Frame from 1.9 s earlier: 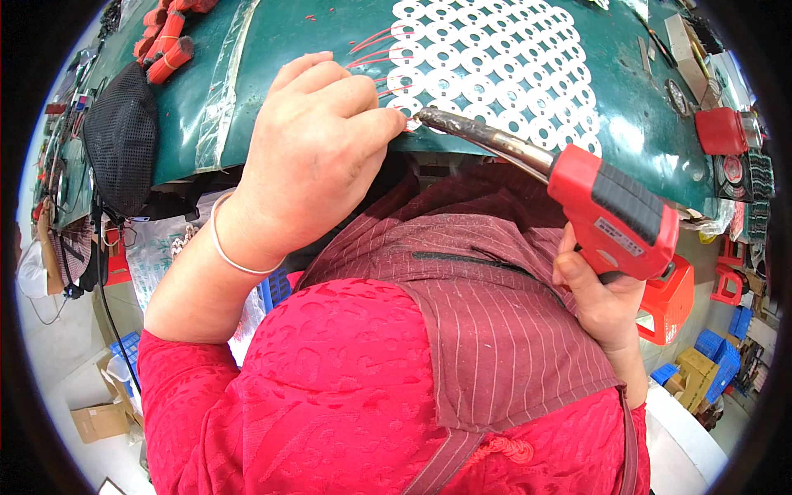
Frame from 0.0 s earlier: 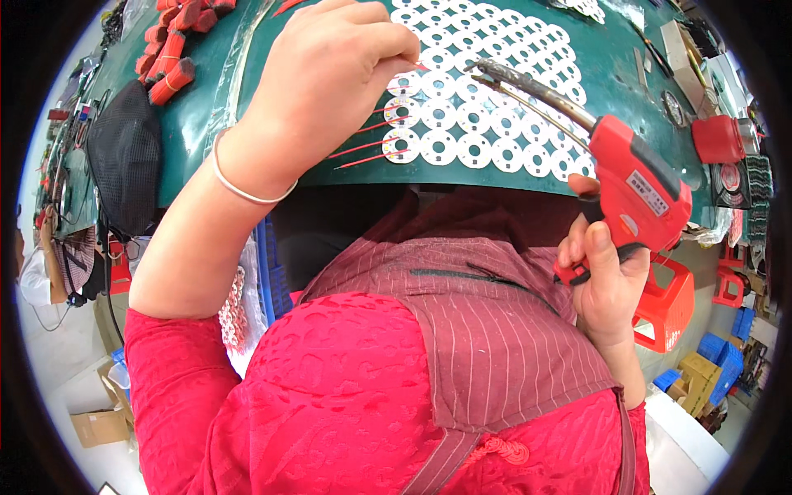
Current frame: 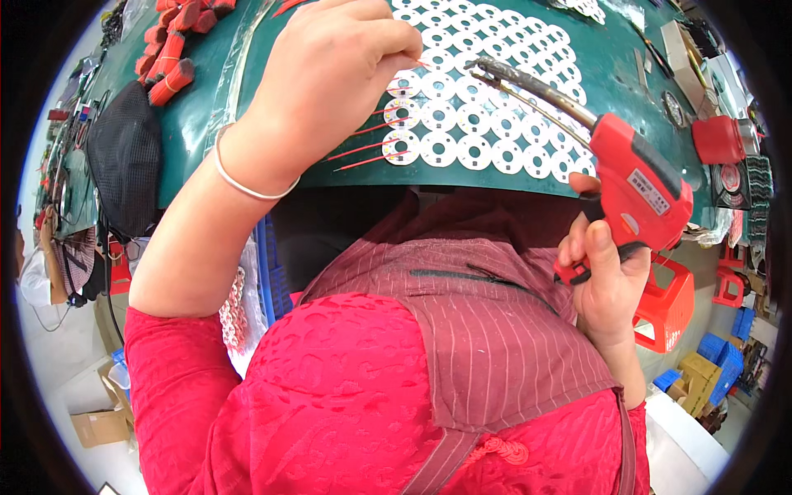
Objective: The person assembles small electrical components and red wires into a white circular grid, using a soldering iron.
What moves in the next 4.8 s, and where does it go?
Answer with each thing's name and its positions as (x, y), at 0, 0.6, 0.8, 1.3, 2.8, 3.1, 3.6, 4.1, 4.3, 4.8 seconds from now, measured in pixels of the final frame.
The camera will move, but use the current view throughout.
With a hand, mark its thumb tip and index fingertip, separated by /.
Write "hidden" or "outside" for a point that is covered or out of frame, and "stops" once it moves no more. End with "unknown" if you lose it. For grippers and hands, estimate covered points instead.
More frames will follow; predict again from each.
red soldering gun: (632, 179) (621, 139) (616, 141) (617, 149) (623, 160) (633, 155) (629, 149) stops
white grid panel of ring-shaped circuit boards: (493, 82) (493, 82) (493, 82) (489, 82) (482, 75) (483, 75) (481, 75) (476, 78) stops
small bunch of thin red wires: (417, 62) (424, 55) (421, 52) (428, 56) (396, 50) (395, 49) (394, 48) (362, 55) (334, 55) (366, 28)
left hand: (416, 61)/(419, 51) (422, 56)/(423, 49) (425, 56)/(424, 46) (423, 59)/(432, 52) (385, 43)/(401, 35) (383, 44)/(389, 36) (374, 37)/(385, 34) (330, 46)/(340, 44) (305, 45)/(314, 43) (353, 31)/(354, 22)
right hand: (599, 223)/(598, 176) (590, 183)/(588, 149) (581, 186)/(581, 151) (583, 194)/(584, 151) (588, 205)/(587, 167) (599, 192)/(607, 144) (602, 185)/(613, 138) (600, 182)/(607, 140) unknown

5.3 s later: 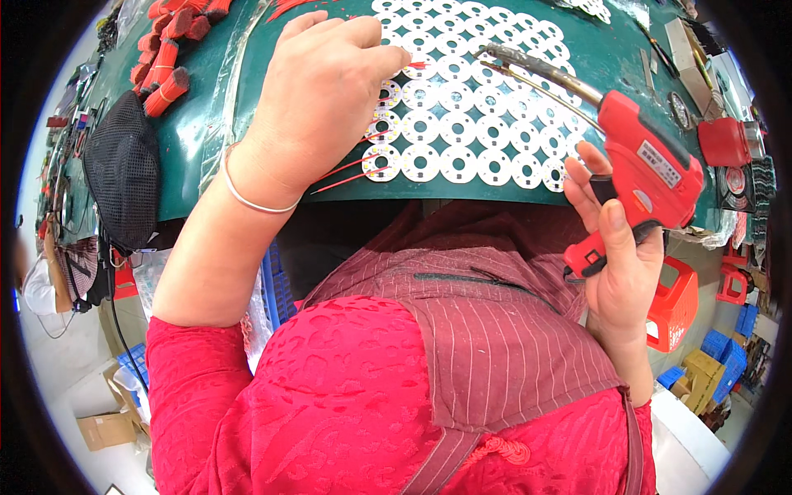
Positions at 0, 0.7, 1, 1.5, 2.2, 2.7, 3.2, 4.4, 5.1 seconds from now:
red soldering gun: (643, 157) (615, 127) (608, 131) (605, 137) (601, 140) (613, 144) (613, 156) (595, 160) (607, 177)
small bunch of thin red wires: (415, 64) (410, 65) (410, 69) (427, 68) (434, 70) (415, 69) (421, 77) (422, 74) (416, 79)
left hand: (394, 64)/(406, 59) (389, 67)/(411, 59) (388, 67)/(407, 62) (414, 67)/(429, 62) (418, 70)/(436, 65) (407, 68)/(419, 64) (409, 79)/(421, 76) (417, 78)/(430, 74) (409, 80)/(424, 78)
right hand: (613, 196)/(617, 147) (584, 181)/(580, 137) (567, 192)/(572, 145) (568, 197)/(575, 153) (565, 199)/(566, 170) (567, 204)/(583, 151) (572, 210)/(570, 190) (551, 218)/(559, 179) (564, 227)/(569, 193)

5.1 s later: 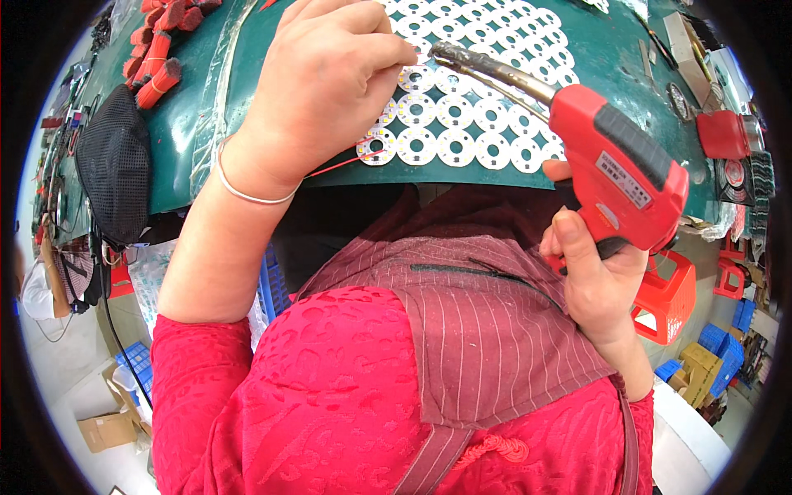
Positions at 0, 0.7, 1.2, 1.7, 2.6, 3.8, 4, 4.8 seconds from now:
red soldering gun: (611, 161) (609, 164) (600, 161) (597, 160) (623, 164) (627, 172) (630, 174) (629, 190)
small bunch of thin red wires: (413, 59) (408, 68) (408, 69) (408, 68) (403, 52) hidden hidden (414, 89)
left hand: (406, 61)/(423, 58) (407, 71)/(420, 66) (406, 74)/(417, 70) (406, 73)/(417, 68) (395, 41)/(395, 38) (401, 41)/(390, 47) (407, 38)/(397, 41) (414, 86)/(423, 76)
right hand: (568, 212)/(573, 177) (566, 220)/(577, 165) (554, 221)/(565, 173) (549, 223)/(556, 190) (575, 216)/(590, 165) (580, 222)/(595, 171) (585, 221)/(596, 174) (584, 238)/(581, 226)

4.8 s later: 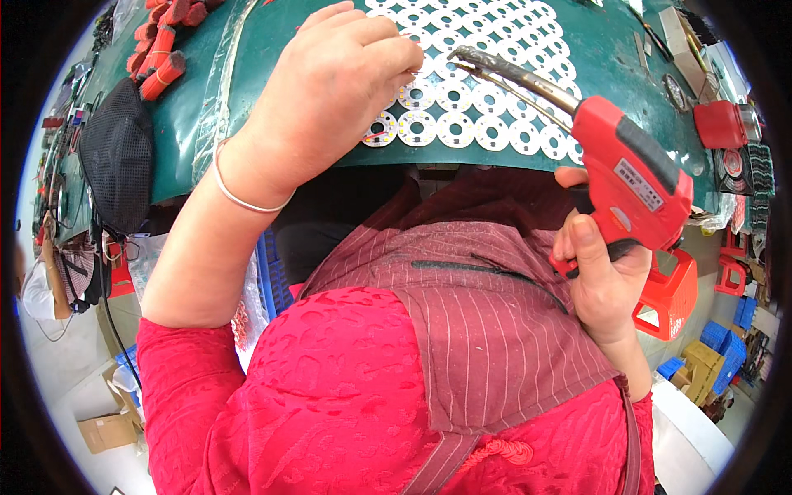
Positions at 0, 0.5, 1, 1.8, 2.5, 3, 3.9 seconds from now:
red soldering gun: (626, 167) (619, 165) (607, 164) (601, 162) (656, 158) (666, 138) (655, 130)
left hand: (414, 71)/(422, 60) (418, 72)/(416, 65) (412, 78)/(410, 70) (408, 78)/(406, 71) (403, 102)/(413, 74) (386, 50)/(394, 33) outside
right hand: (584, 215)/(580, 204) (580, 215)/(575, 195) (561, 220)/(570, 180) (555, 218)/(570, 172) (619, 189)/(634, 138) (639, 163)/(647, 121) (625, 157)/(629, 127)

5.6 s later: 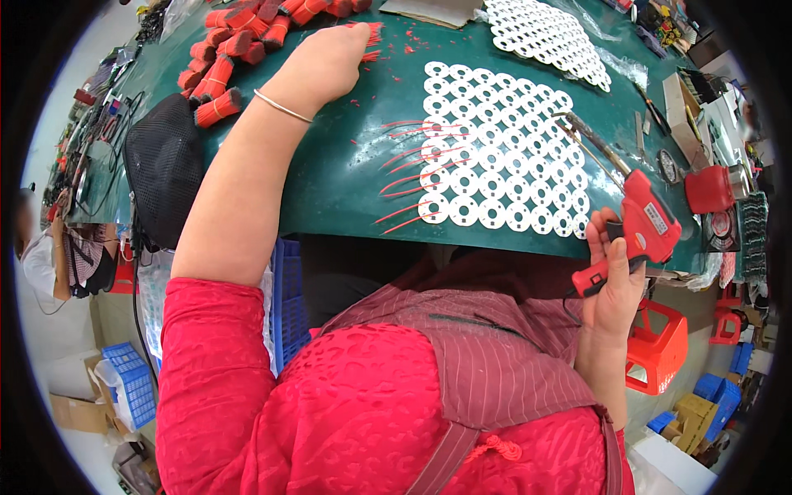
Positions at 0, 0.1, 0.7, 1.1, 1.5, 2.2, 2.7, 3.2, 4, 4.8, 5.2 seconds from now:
red soldering gun: (646, 215) (650, 219) (650, 219) (650, 220) (650, 217) (649, 217) (651, 217) (629, 259) (600, 266) (591, 265) (600, 268)
thicker bunch of thin red wires: (370, 49) (367, 49) (365, 49) (360, 57) (376, 57) (426, 97) (474, 144) (466, 185) (458, 186) stops
left hand: (343, 53)/(353, 44) (342, 54)/(350, 43) (348, 54)/(352, 44) (346, 46)/(349, 39) (354, 47)/(359, 42) (374, 69)/(366, 70) (439, 136)/(457, 130) (437, 186)/(456, 178) (431, 186)/(453, 177) (432, 187)/(452, 177) (428, 186)/(445, 177)
right hand: (623, 242)/(623, 214) (625, 243)/(626, 214) (627, 244)/(628, 215) (628, 244)/(627, 214) (628, 242)/(627, 213) (629, 241)/(629, 211) (628, 243)/(628, 212) (599, 300)/(603, 254) (562, 309)/(574, 266) (550, 308)/(566, 266) (558, 309)/(579, 261)

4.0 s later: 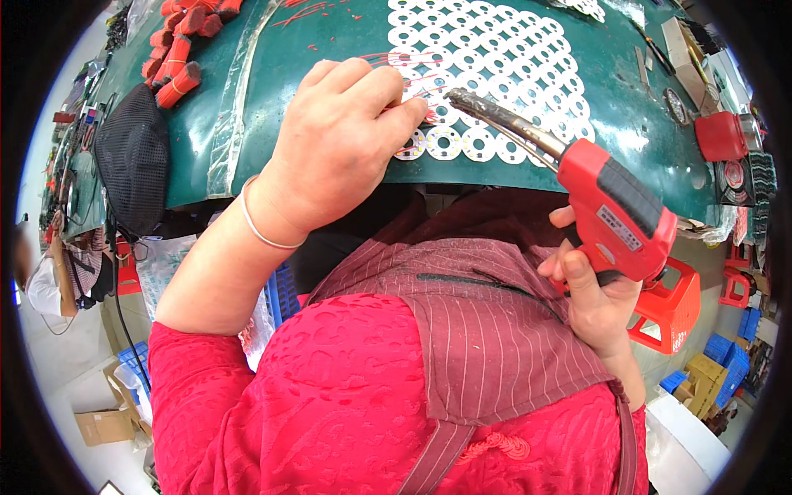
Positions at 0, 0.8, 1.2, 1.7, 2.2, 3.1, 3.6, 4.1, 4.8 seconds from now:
red soldering gun: (610, 204) (599, 204) (611, 206) (623, 209) (617, 219) (606, 220) (610, 220) (614, 219) (616, 221)
thicker bunch of thin red wires: (427, 116) (426, 116) (422, 117) (439, 119) (443, 126) stops
left hand: (398, 122)/(422, 108) (399, 122)/(420, 109) (394, 122)/(411, 108) (400, 122)/(428, 115) (413, 128)/(435, 121) unknown
right hand: (568, 256)/(579, 204) (555, 256)/(570, 205) (564, 257)/(584, 199) (575, 255)/(597, 203) (571, 266)/(592, 217) (560, 266)/(577, 227) (559, 267)/(576, 228) (566, 263)/(588, 212) (567, 264)/(586, 218)

